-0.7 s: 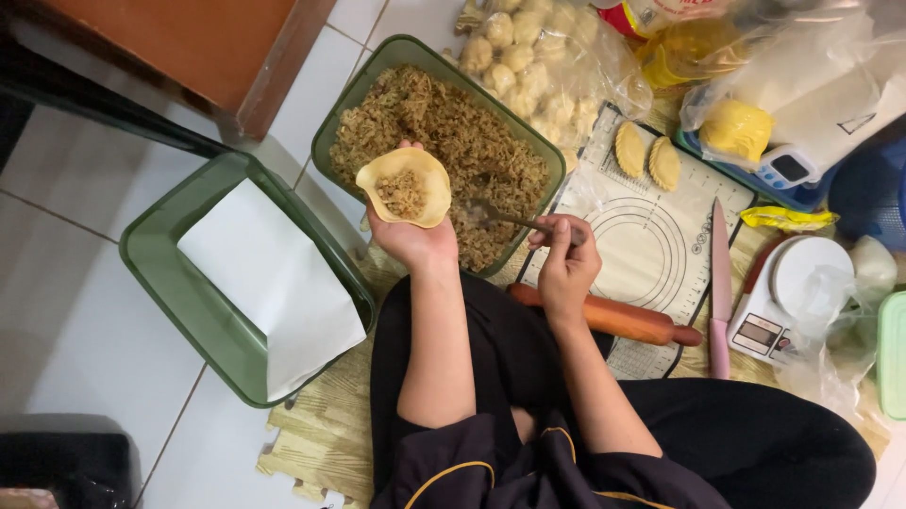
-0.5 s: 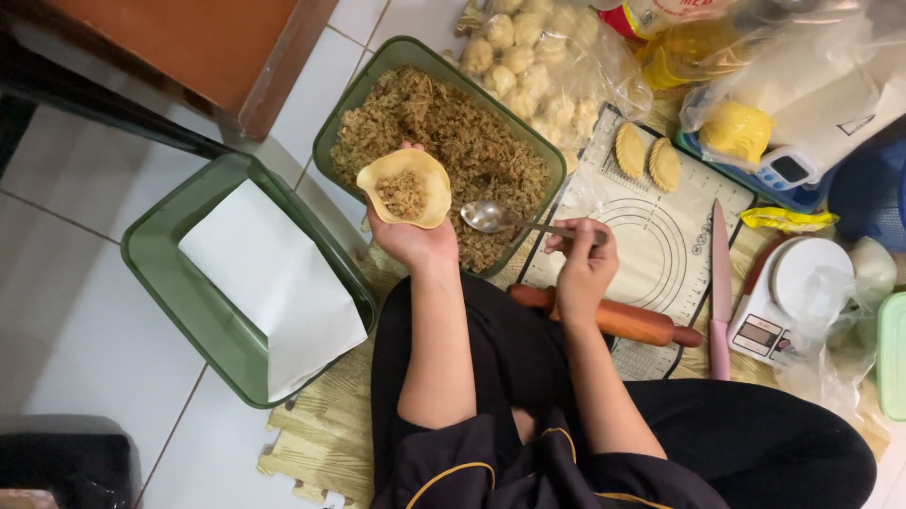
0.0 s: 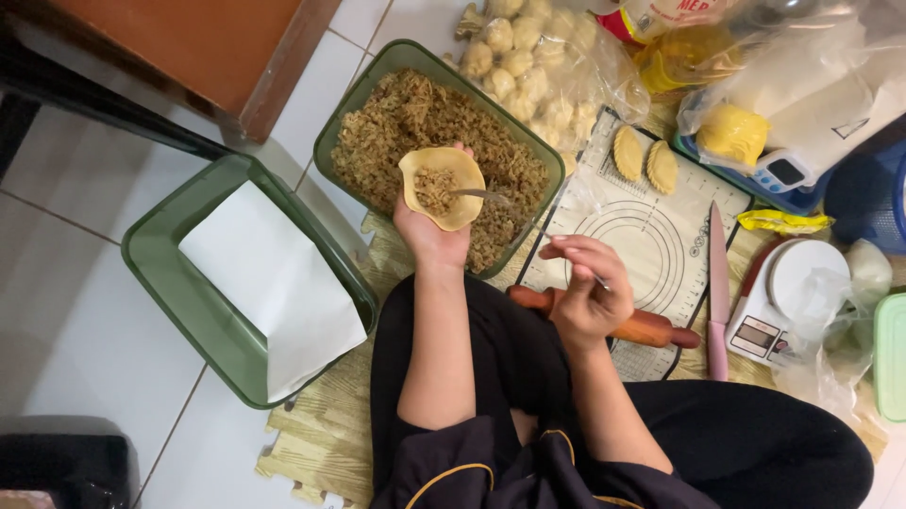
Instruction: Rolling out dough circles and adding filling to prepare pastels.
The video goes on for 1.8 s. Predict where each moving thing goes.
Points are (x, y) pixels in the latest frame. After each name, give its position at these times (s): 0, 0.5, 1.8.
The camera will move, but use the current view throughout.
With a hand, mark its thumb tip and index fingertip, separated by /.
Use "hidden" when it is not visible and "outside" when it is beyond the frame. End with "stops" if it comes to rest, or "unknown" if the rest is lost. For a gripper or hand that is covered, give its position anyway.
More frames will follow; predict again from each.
round dough wrapper with filling: (442, 188) (439, 187) (634, 423)
metal spoon: (521, 216) (557, 201) (527, 260)
left hand: (401, 170)/(433, 146) (399, 169)/(434, 144) (602, 379)/(644, 376)
right hand: (579, 262)/(566, 250) (630, 245)/(609, 238) (657, 437)/(664, 425)

